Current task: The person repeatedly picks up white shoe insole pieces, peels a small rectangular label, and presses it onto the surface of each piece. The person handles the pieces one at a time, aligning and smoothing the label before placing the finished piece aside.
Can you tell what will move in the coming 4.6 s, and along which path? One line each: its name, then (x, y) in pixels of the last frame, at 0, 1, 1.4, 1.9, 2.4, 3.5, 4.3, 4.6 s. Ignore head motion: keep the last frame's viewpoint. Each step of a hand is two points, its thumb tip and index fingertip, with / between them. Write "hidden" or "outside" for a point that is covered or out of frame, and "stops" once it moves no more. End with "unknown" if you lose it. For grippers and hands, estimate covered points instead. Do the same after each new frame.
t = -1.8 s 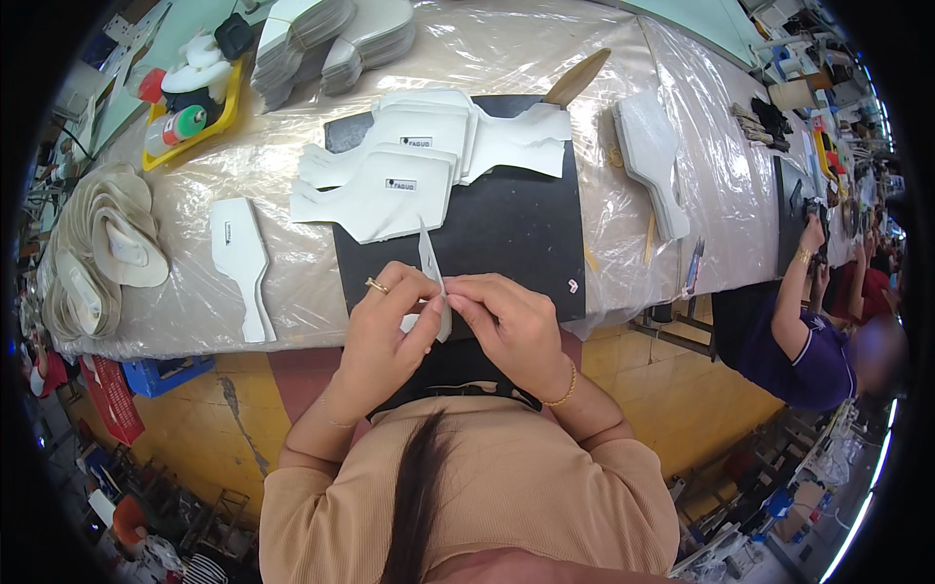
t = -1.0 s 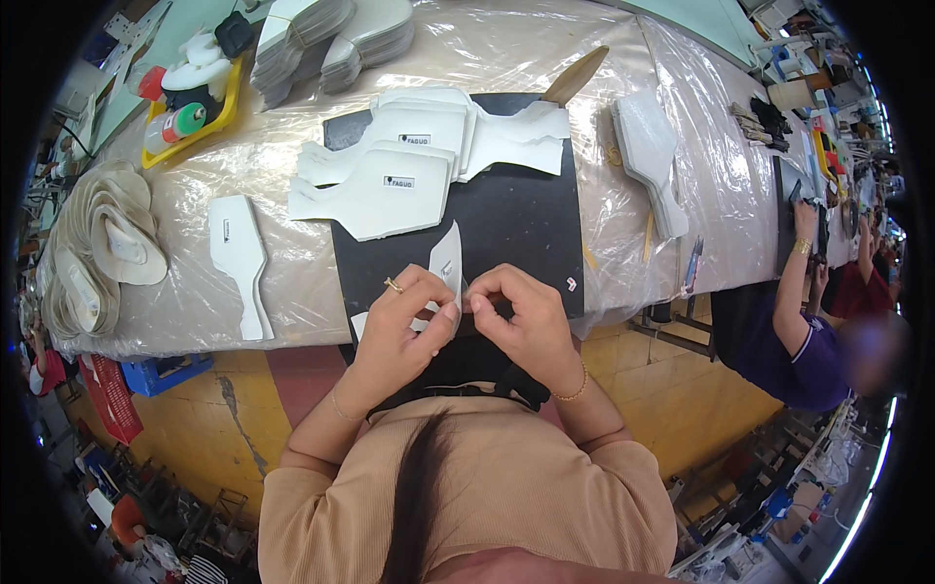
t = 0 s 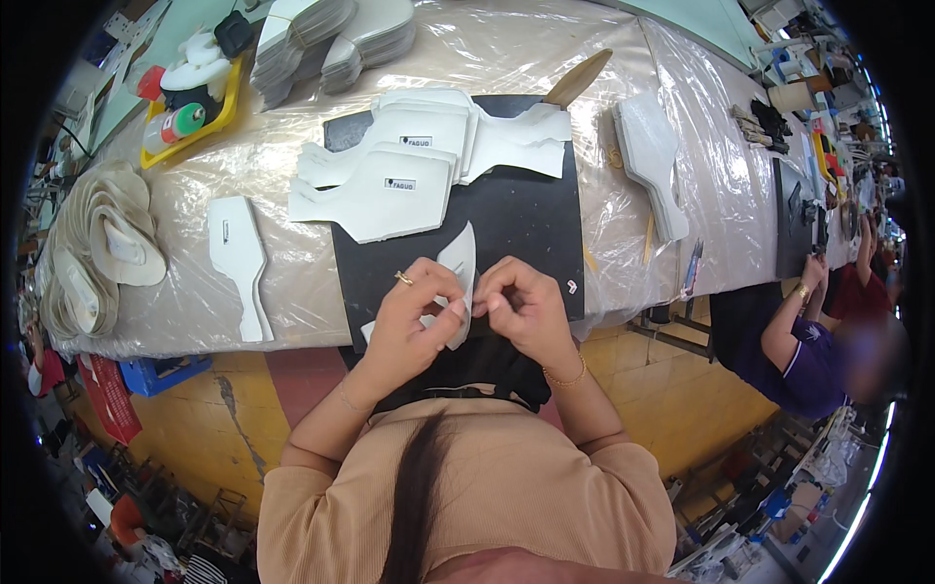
white shoe piece with label window: (454, 277) (465, 272) (462, 274) (471, 291) (418, 271) (423, 267) (412, 274) (427, 266)
left hand: (462, 304)/(460, 302) (484, 309)/(480, 302) (480, 307)/(466, 308) (465, 313)/(454, 313) (458, 310)/(443, 309) (447, 289)/(442, 290) (403, 276)/(421, 260) (455, 297)/(446, 305)
right hand: (481, 295)/(484, 296) (496, 297)/(499, 294) (483, 306)/(489, 302) (498, 315)/(496, 289) (456, 284)/(463, 289) (469, 277)/(488, 289) (476, 262)/(497, 270) (474, 262)/(480, 249)

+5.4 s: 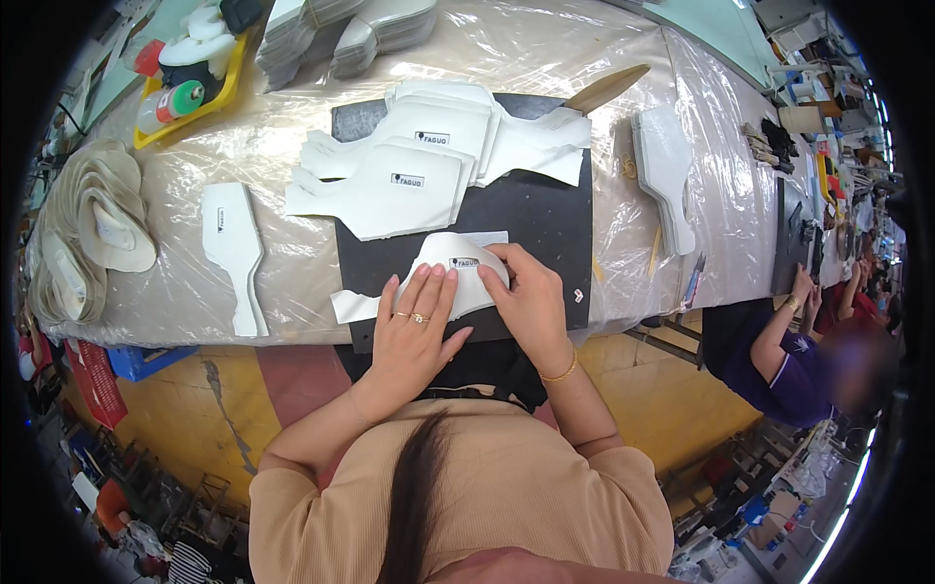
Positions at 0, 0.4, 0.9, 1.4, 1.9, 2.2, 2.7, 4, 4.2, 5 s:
white shoe piece with label window: (449, 274) (448, 272) (447, 271) (450, 270) (450, 273) (451, 273) (448, 270) (233, 242) (233, 242) hidden
white shoe piece with label window: (386, 191) (386, 191) (386, 191) (386, 191) (386, 191) (386, 191) (386, 191) (387, 201) (322, 225) (223, 238)
left hand: (461, 332)/(450, 274) (466, 329)/(459, 272) (473, 329)/(473, 277) stops
right hand: (484, 267)/(490, 249) (483, 271)/(485, 252) (491, 269)/(506, 231) (465, 306)/(482, 239) (478, 351)/(490, 277) (482, 352)/(499, 278) (462, 306)/(470, 232) (515, 247)/(527, 217) stops

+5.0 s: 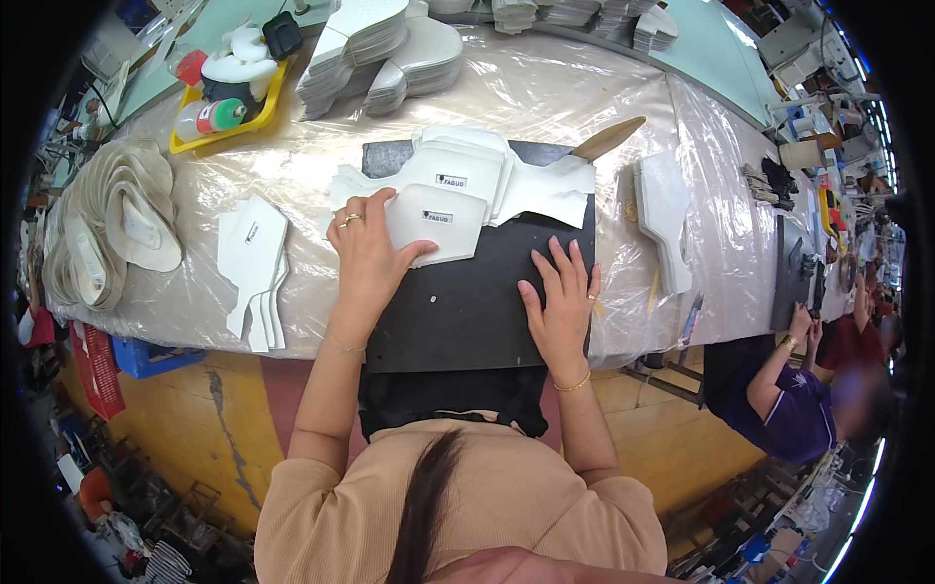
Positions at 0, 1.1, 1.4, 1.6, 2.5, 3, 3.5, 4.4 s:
white shoe piece with label window: (416, 225) (463, 307) (453, 311) (462, 292) (445, 287) (448, 291) (450, 302) (452, 294)
left hand: (423, 236)/(391, 198) (437, 297)/(437, 277) (433, 304)/(428, 280) (454, 314)/(445, 276) (484, 329)/(479, 320) (493, 346)/(486, 329) (486, 361)/(477, 344) (486, 349)/(464, 335)
right hand: (521, 284)/(536, 257) (526, 288)/(534, 262) (521, 313)/(503, 297) (509, 305)/(495, 298) (500, 321)/(495, 311) (505, 332)/(507, 327) (497, 347)/(499, 344) (475, 326)/(494, 318)

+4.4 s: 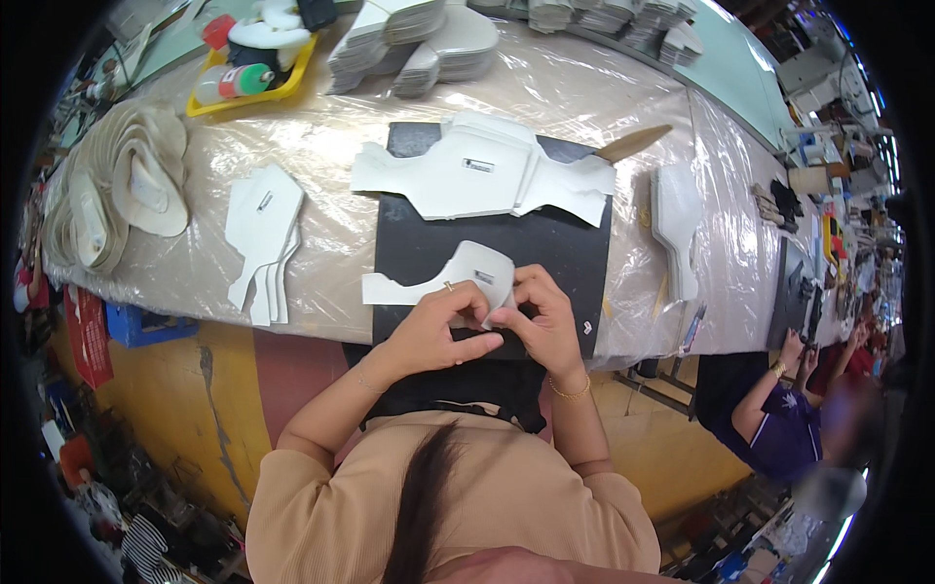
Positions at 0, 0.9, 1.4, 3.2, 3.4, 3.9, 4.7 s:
white shoe piece with label window: (467, 280) (459, 286) (470, 288) (489, 297) (489, 300) (476, 324) (343, 415)
translucent backing sheet with label: hidden (497, 287) (510, 294) (525, 257) (524, 257) (508, 293) (486, 311)
left hand: (497, 338)/(476, 323) (458, 291)/(458, 294) (472, 305)/(458, 310) (473, 367)/(482, 319) (466, 359)/(473, 316) (496, 277)/(496, 281) (469, 321)/(497, 291)
right hand: (487, 314)/(506, 308) (502, 286)/(513, 300) (501, 293)/(502, 283) (519, 283)/(530, 280) (520, 289)/(531, 283) (510, 334)/(507, 321) (373, 456)/(359, 443)

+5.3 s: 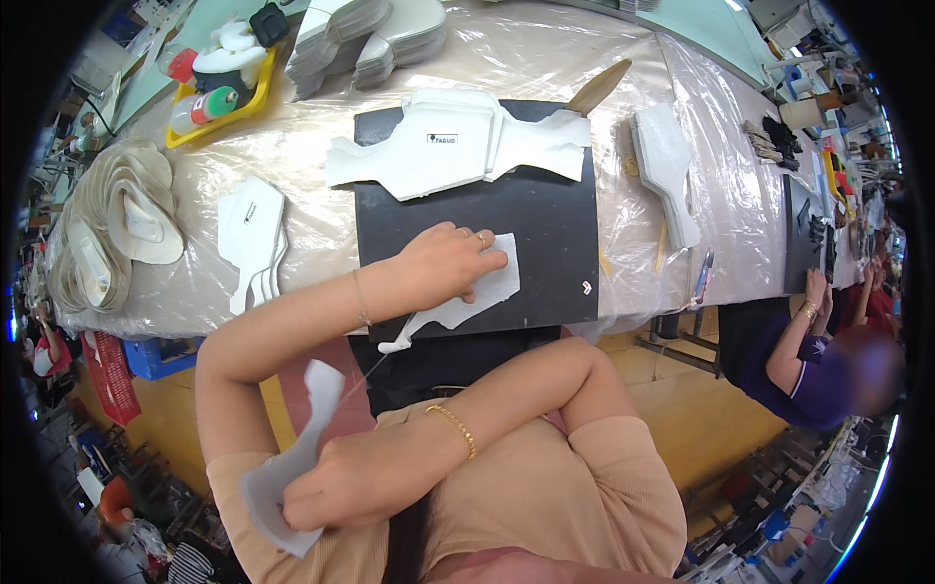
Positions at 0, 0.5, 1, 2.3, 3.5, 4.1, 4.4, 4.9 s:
white shoe piece with label window: (283, 474) (262, 497) hidden (498, 302) (521, 336) (565, 339) (569, 342) (601, 364)
translucent backing sheet with label: (475, 288) (489, 277) (500, 258) (480, 252) stops
left hand: (467, 296)/(489, 264) (484, 290)/(498, 259) (505, 267)/(520, 235) (375, 284)/(362, 273) (428, 307)/(425, 297) (224, 282)/(236, 283) (161, 311)/(164, 309) (183, 345)/(180, 352)
right hand: (330, 525)/(314, 520) (321, 562)/(310, 550) outside (560, 274)/(569, 266) (587, 366)/(594, 380) (633, 377)/(649, 375) (637, 368)/(650, 369) (686, 358)/(671, 376)

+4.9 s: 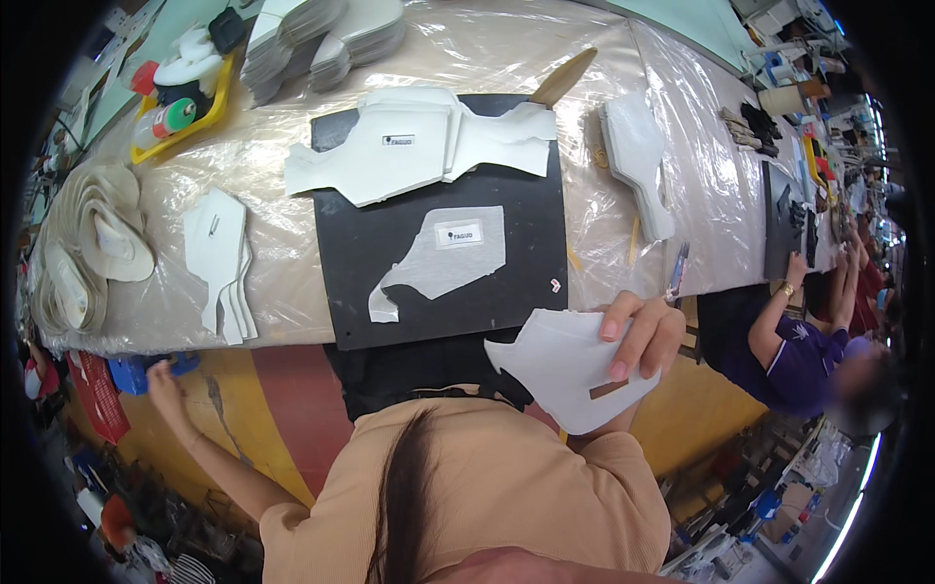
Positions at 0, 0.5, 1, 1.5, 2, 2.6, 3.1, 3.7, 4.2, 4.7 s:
white shoe piece with label window: (570, 368) (577, 375) (480, 315) (431, 347) (444, 348) (456, 354) (421, 309) (420, 302) (416, 315) (436, 320)
translucent backing sheet with label: (444, 255) (444, 255) (441, 257) (425, 260) (435, 254) stops
left hand: (163, 359)/(160, 366) (269, 329)/(259, 320) (358, 298)/(350, 295) (365, 296)/(369, 276) (417, 284)/(431, 257) (435, 308)/(446, 263) (368, 340)/(384, 315) (394, 297)/(377, 296) (384, 311)/(371, 314) (403, 320)/(388, 312)
right hand: (658, 361)/(644, 377) (635, 364)/(629, 353) (530, 283)/(542, 269) (466, 330)/(479, 322) (473, 328)/(484, 318) (494, 334)/(510, 325) (460, 295)/(470, 284) (457, 293)/(466, 284) (461, 292)/(464, 291) (480, 303)/(484, 299)

